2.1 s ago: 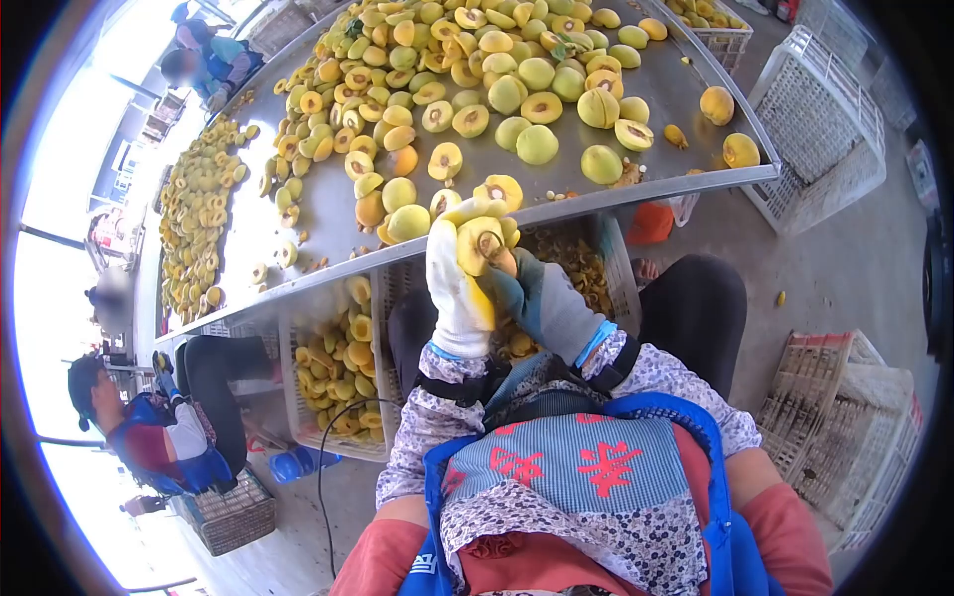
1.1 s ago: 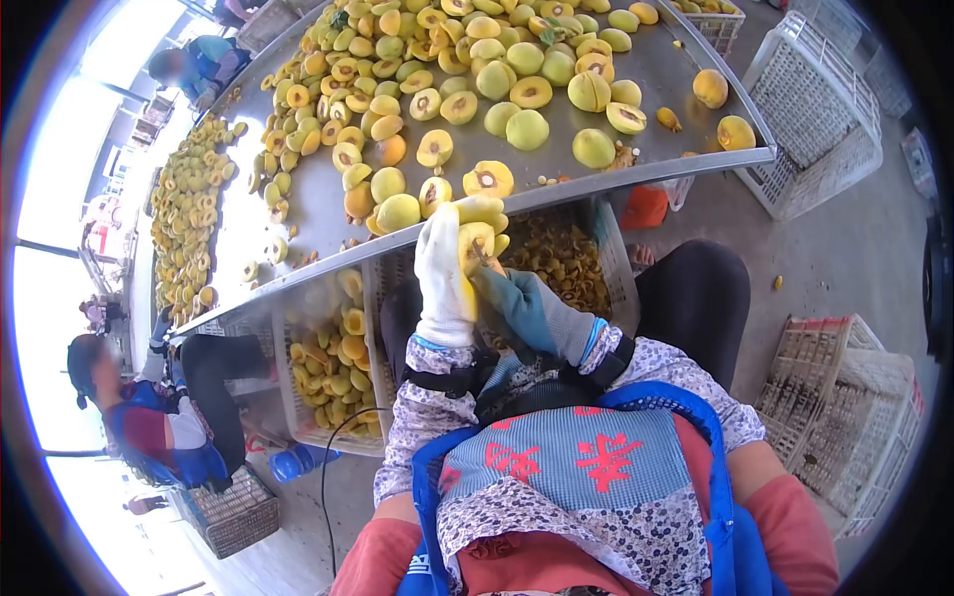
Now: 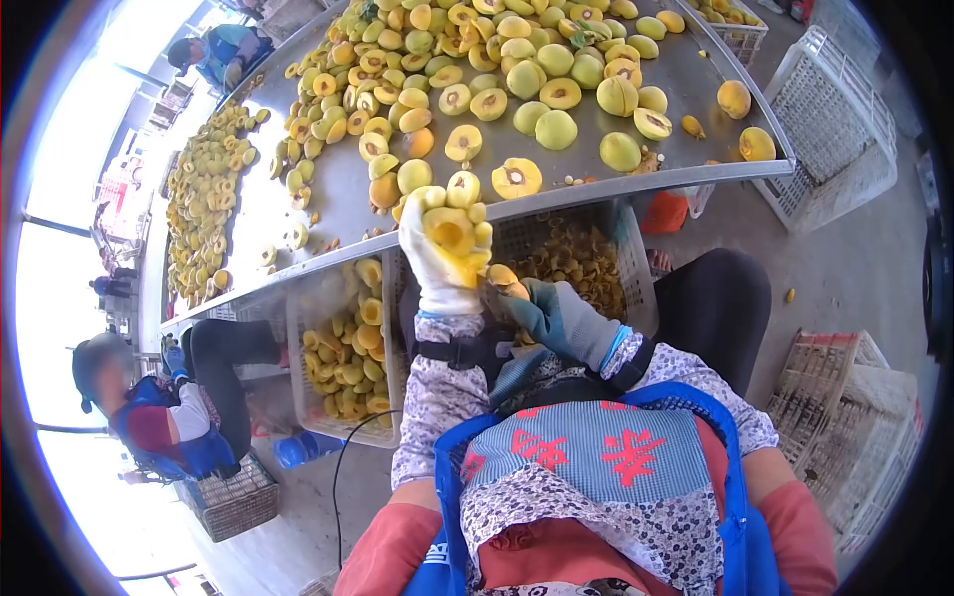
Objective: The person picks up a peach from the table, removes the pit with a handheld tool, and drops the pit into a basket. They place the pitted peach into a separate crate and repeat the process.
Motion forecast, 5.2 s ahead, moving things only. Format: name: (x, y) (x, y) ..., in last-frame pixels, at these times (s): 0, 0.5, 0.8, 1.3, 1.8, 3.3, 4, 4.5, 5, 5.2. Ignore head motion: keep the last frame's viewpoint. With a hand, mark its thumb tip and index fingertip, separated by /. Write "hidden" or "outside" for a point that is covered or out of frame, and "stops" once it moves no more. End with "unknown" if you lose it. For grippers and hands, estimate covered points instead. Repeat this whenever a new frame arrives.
pitting tool with wooden handle and metal loop: (511, 289) (536, 243) (530, 250) (536, 254) (537, 252) (526, 265) (513, 269) (541, 241) (524, 228) (526, 235)
orange-yellow peach half: (385, 191) (385, 191) (389, 184) (390, 189) (466, 230) (521, 243) (451, 249) hidden hidden hidden
yellow-green peach half: (426, 200) (426, 200) (426, 200) (426, 200) (426, 200) (426, 200) (426, 200) (431, 192) (482, 205) (499, 227)
left hand: (417, 193)/(441, 199) (330, 233)/(310, 228) (401, 188)/(389, 168) (383, 178)/(366, 165) (453, 203)/(469, 188) (494, 223)/(515, 215) (403, 222)/(437, 214) (440, 196)/(413, 166) (483, 211)/(469, 174) (505, 213)/(510, 194)
right hand: (506, 290)/(506, 304) (524, 259)/(535, 264) (524, 255)/(525, 289) (540, 242)/(532, 291) (545, 235)/(537, 290) (501, 311)/(503, 274) (528, 267)/(534, 324) (544, 241)/(531, 288) (514, 244)/(503, 251) (523, 249)/(521, 248)

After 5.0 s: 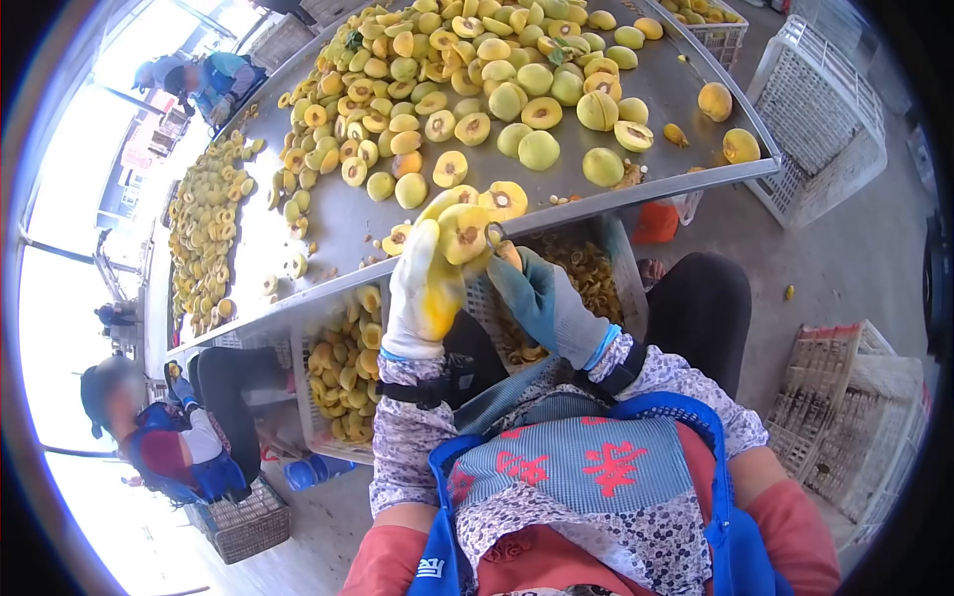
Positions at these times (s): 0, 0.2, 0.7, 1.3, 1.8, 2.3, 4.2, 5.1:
pitting tool with wooden handle and metal loop: (507, 252) (510, 258) (514, 276) (510, 281) (515, 287) (517, 289) (513, 261) (505, 291)
yellow-green peach half: (464, 234) (481, 254) (499, 262) (489, 267) (500, 272) (508, 262) hidden hidden
yellow peach half: (462, 197) (462, 197) (462, 197) (462, 197) (462, 197) (462, 197) (480, 247) (491, 275)
left hand: (465, 239)/(450, 204) (486, 240)/(492, 220) (490, 241)/(503, 226) (450, 236)/(495, 227) (456, 239)/(513, 245) (485, 241)/(498, 223) (492, 234)/(484, 210) (463, 234)/(498, 238)
right hand: (498, 268)/(489, 275) (508, 272)/(507, 270) (501, 292)/(508, 286) (504, 286)/(503, 290) (504, 300)/(521, 302) (507, 298)/(504, 320) (503, 283)/(505, 274) (494, 297)/(495, 316)

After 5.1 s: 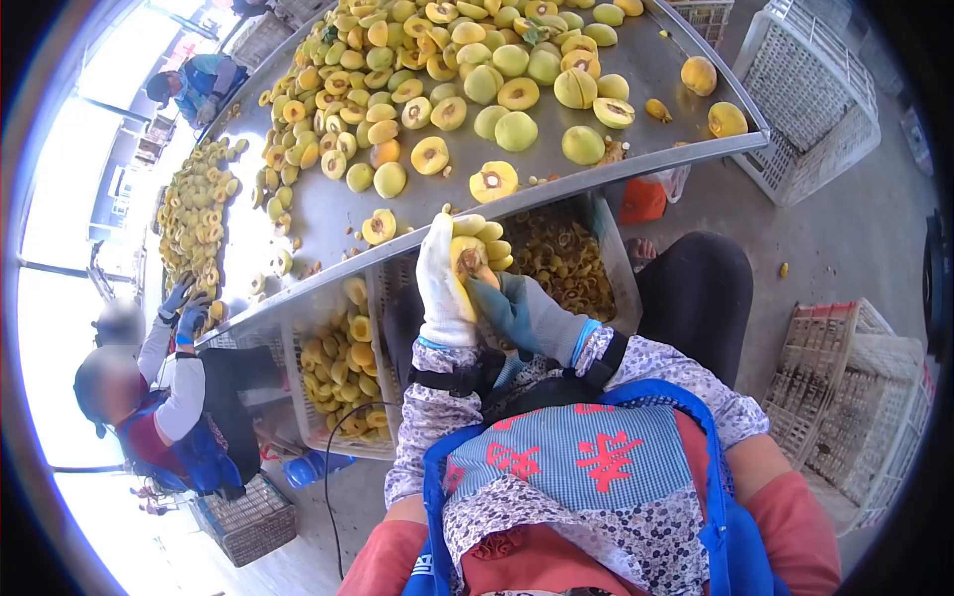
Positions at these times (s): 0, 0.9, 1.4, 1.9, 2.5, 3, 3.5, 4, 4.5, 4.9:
pitting tool with wooden handle and metal loop: (484, 276) (493, 272) (494, 251) (477, 233) (485, 263) (485, 262) (486, 262) (491, 250) (484, 243) (489, 256)
yellow peach half: (468, 261) (378, 273) hidden hidden hidden hidden hidden hidden hidden hidden
yellow-green peach half: (389, 179) (389, 179) (386, 170) (422, 206) (470, 239) (484, 250) (408, 257) hidden hidden hidden
yellow peach half: (379, 225) (379, 225) (379, 225) (379, 225) (379, 225) (379, 225) (379, 225) (376, 207) (440, 215) (460, 236)
left hand: (437, 219)/(474, 222) (343, 247)/(362, 240) (402, 176)/(373, 158) (436, 207)/(422, 176) (430, 213)/(470, 206) (460, 218)/(493, 229) (364, 236)/(397, 221) (388, 207)/(361, 195) (442, 209)/(448, 189) (448, 217)/(449, 201)
right hand: (472, 283)/(477, 302) (494, 295)/(493, 319) (484, 255)/(495, 297) (471, 258)/(471, 244) (474, 271)/(475, 285) (474, 274)/(491, 320) (495, 266)/(501, 317) (491, 253)/(490, 300) (468, 265)/(473, 267) (478, 276)/(486, 279)

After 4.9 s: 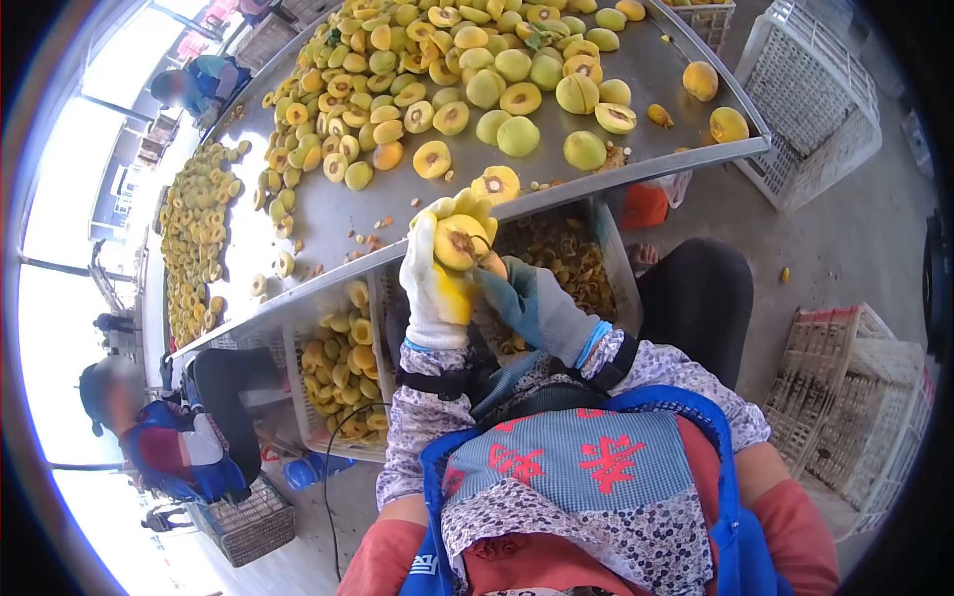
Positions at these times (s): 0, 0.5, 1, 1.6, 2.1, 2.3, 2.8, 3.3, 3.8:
pitting tool with wooden handle and metal loop: (490, 261) (489, 269) (481, 285) (475, 288) (497, 277) (511, 267) (544, 230) (508, 237) (494, 251)
yellow peach half: (461, 241) (474, 252) (470, 268) (476, 272) (420, 280) hidden hidden hidden hidden
large yellow peach half: (496, 185) (496, 185) (496, 185) (496, 185) (496, 185) (496, 185) (505, 176) (483, 223) (477, 236)
left hand: (450, 222)/(450, 206) (471, 239)/(467, 218) (452, 226)/(476, 220) (451, 227)/(484, 222) (383, 247)/(406, 230) (298, 291)/(302, 284) (515, 181)/(487, 170) (479, 202)/(478, 187) (480, 214)/(469, 204)
right hand: (479, 281)/(487, 284) (483, 276)/(479, 319) (474, 291)/(473, 324) (477, 286)/(503, 338) (508, 270)/(512, 327) (515, 260)/(508, 314) (531, 241)/(516, 262) (495, 250)/(492, 253) (486, 258)/(488, 275)

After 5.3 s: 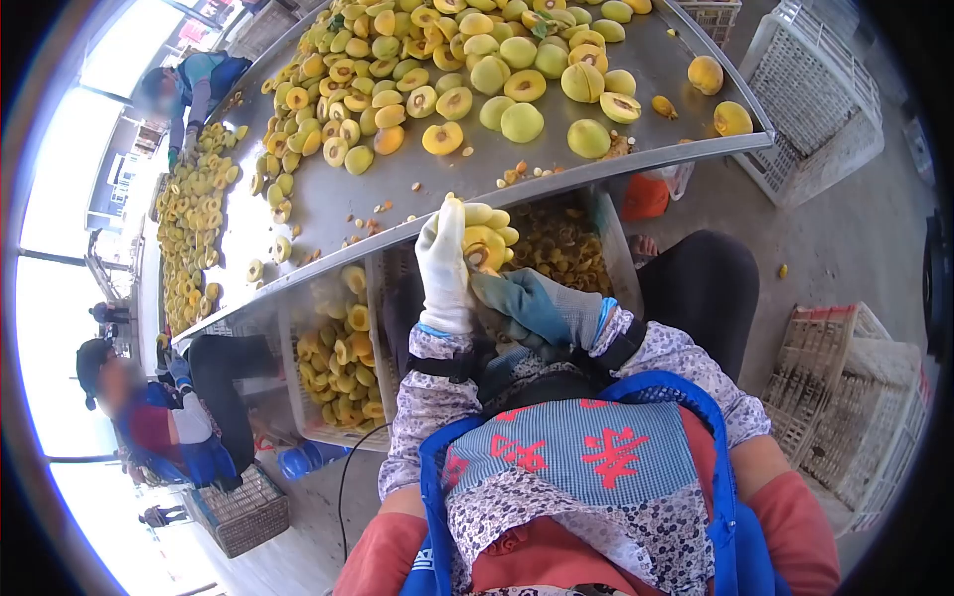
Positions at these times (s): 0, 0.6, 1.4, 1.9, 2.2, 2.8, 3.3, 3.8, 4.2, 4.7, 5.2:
pitting tool with wooden handle and metal loop: (479, 268) (506, 243) (506, 212) (501, 233) (498, 247) (497, 248) (508, 261) (479, 224) (473, 223) (477, 226) (487, 245)
yellow peach half: (443, 139) (443, 139) (470, 199) (484, 219) (487, 226) (493, 225) (458, 227) hidden hidden hidden hidden
yellow-green peach half: (358, 159) (358, 159) (358, 159) (358, 159) (358, 159) (358, 159) (358, 159) (358, 159) (365, 153) (450, 210) (467, 230)
left hand: (447, 201)/(483, 212) (291, 265)/(294, 263) (460, 179)/(467, 170) (490, 201)/(490, 184) (450, 192)/(485, 194) (459, 186)/(498, 193) (414, 192)/(450, 188) (337, 184)/(320, 170) (376, 167)/(360, 154) (445, 202)/(442, 180) (428, 213)/(456, 198)
right hand: (475, 270)/(507, 326) (510, 242)/(506, 293) (496, 230)/(491, 231) (481, 248)/(491, 246) (486, 246)/(485, 270) (510, 242)/(517, 286) (519, 259)/(523, 317) (481, 229)/(489, 278) (467, 232)/(467, 267) (461, 255)/(468, 240) (475, 259)/(470, 277)

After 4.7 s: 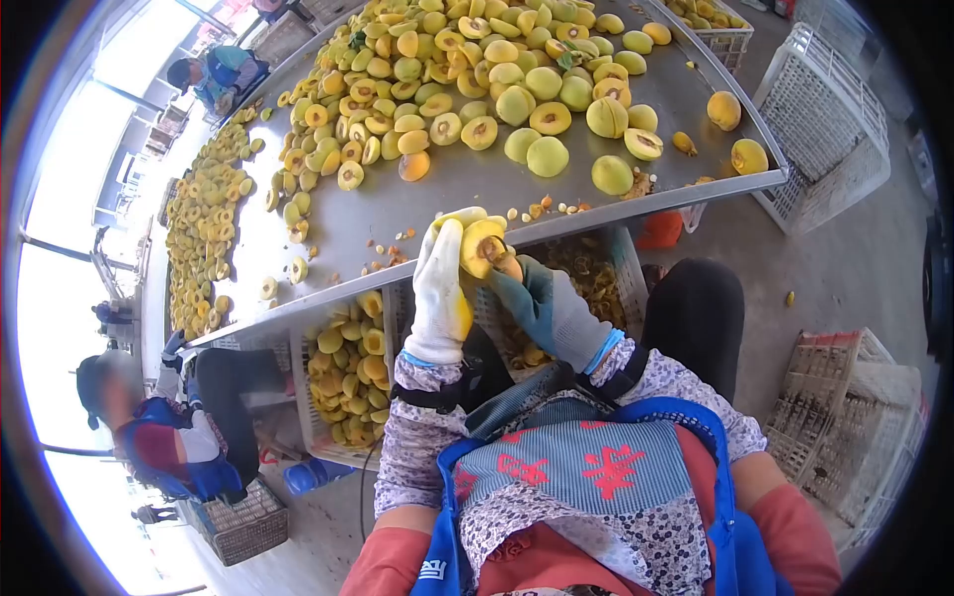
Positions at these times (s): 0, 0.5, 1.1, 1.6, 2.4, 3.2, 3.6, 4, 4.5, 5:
pitting tool with wooden handle and metal loop: (507, 264) (513, 281) (513, 294) (499, 323) (534, 259) (519, 273) (520, 289) (512, 295) (516, 308) (549, 293)
yellow-green peach half: (481, 247) (497, 267) (501, 274) (496, 277) hidden hidden hidden hidden hidden hidden
orange peach half: (414, 165) (414, 165) (414, 165) (414, 165) (418, 155) (505, 257) (515, 270) (518, 276) (522, 284) (351, 332)
left hand: (477, 240)/(474, 217) (460, 250)/(487, 235) (471, 234)/(507, 232) (464, 234)/(501, 243) (439, 160)/(391, 138) (506, 247)/(506, 223) (490, 238)/(517, 239) (486, 245)/(523, 248) (492, 246)/(530, 251) (338, 319)/(337, 310)
right hand: (491, 293)/(497, 277) (503, 295)/(495, 311) (505, 301)/(506, 335) (502, 329)/(525, 377) (532, 262)/(527, 306) (509, 292)/(511, 284) (512, 292)/(514, 303) (513, 301)/(517, 351) (517, 306)/(535, 354) (538, 296)/(543, 339)

